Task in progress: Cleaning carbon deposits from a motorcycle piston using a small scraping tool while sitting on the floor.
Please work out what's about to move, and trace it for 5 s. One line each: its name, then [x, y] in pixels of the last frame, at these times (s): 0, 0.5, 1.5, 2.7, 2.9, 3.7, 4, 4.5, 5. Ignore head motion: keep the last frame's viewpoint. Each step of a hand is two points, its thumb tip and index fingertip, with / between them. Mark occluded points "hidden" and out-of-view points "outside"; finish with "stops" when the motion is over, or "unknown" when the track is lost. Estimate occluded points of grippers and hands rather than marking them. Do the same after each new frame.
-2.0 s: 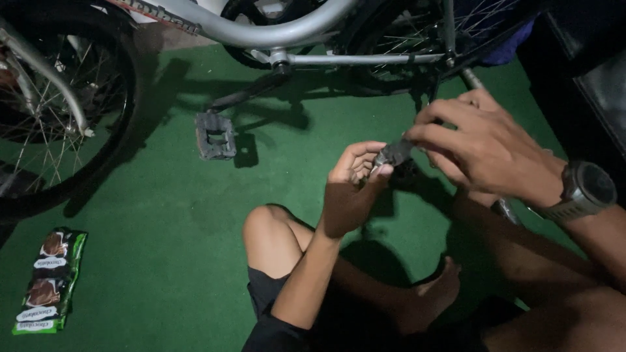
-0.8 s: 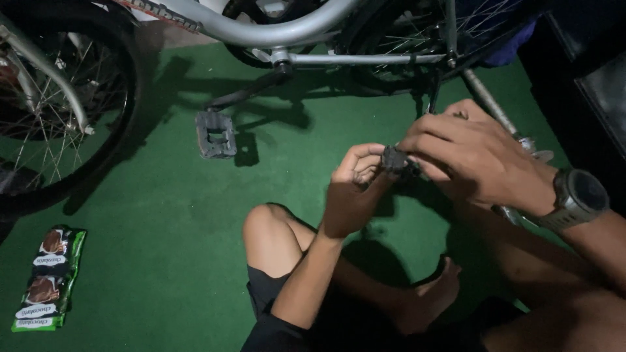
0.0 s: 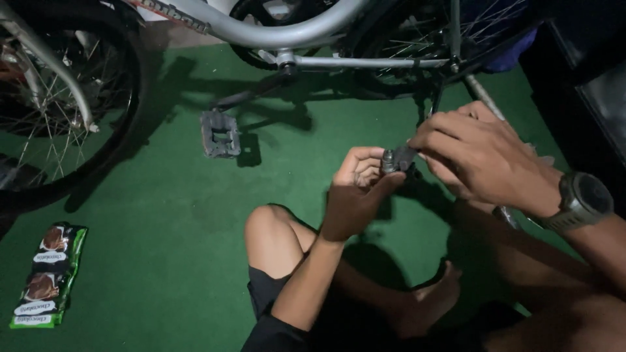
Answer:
small metal spark plug: [388, 161] [390, 163] [389, 165] [388, 165] [389, 164] [383, 163] [375, 159] [384, 160] [391, 164]
dark gray sandpaper strip: [404, 155] [408, 144] [402, 160] [404, 154] [407, 151] [401, 154] [391, 152] [397, 157] [409, 151]
left hand: [400, 178]/[387, 155] [402, 179]/[387, 152] [403, 181]/[386, 155] [404, 180]/[387, 156] [403, 179]/[386, 156] [398, 175]/[382, 154] [391, 170]/[373, 150] [398, 175]/[383, 153] [405, 178]/[388, 154]
right hand: [427, 154]/[417, 148] [433, 150]/[420, 137] [424, 159]/[414, 152] [427, 155]/[415, 148] [428, 156]/[417, 145] [425, 157]/[411, 146] [413, 152]/[401, 142] [424, 165]/[411, 152] [432, 156]/[420, 145]

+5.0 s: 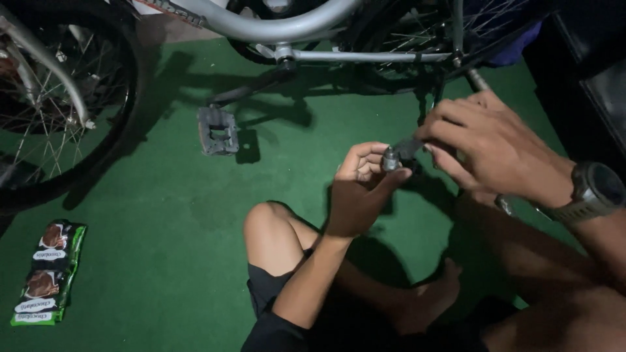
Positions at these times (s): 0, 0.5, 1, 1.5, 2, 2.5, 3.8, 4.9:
small metal spark plug: [390, 160] [391, 160] [386, 155] [384, 150] [389, 150] [387, 151] [388, 148] [380, 147]
dark gray sandpaper strip: [409, 147] [402, 159] [412, 139] [404, 150] [399, 157] [407, 145] [396, 147] [401, 144]
left hand: [405, 175]/[387, 151] [407, 177]/[391, 153] [395, 171]/[385, 143] [390, 167]/[387, 135] [392, 164]/[394, 135] [389, 164]/[391, 133] [388, 165]/[384, 128] [385, 161]/[378, 135]
right hand: [432, 152]/[420, 141] [422, 160]/[420, 158] [434, 145]/[426, 129] [430, 155]/[419, 143] [424, 153]/[416, 157] [432, 147]/[421, 139] [417, 149]/[407, 142] [420, 145]/[413, 140]

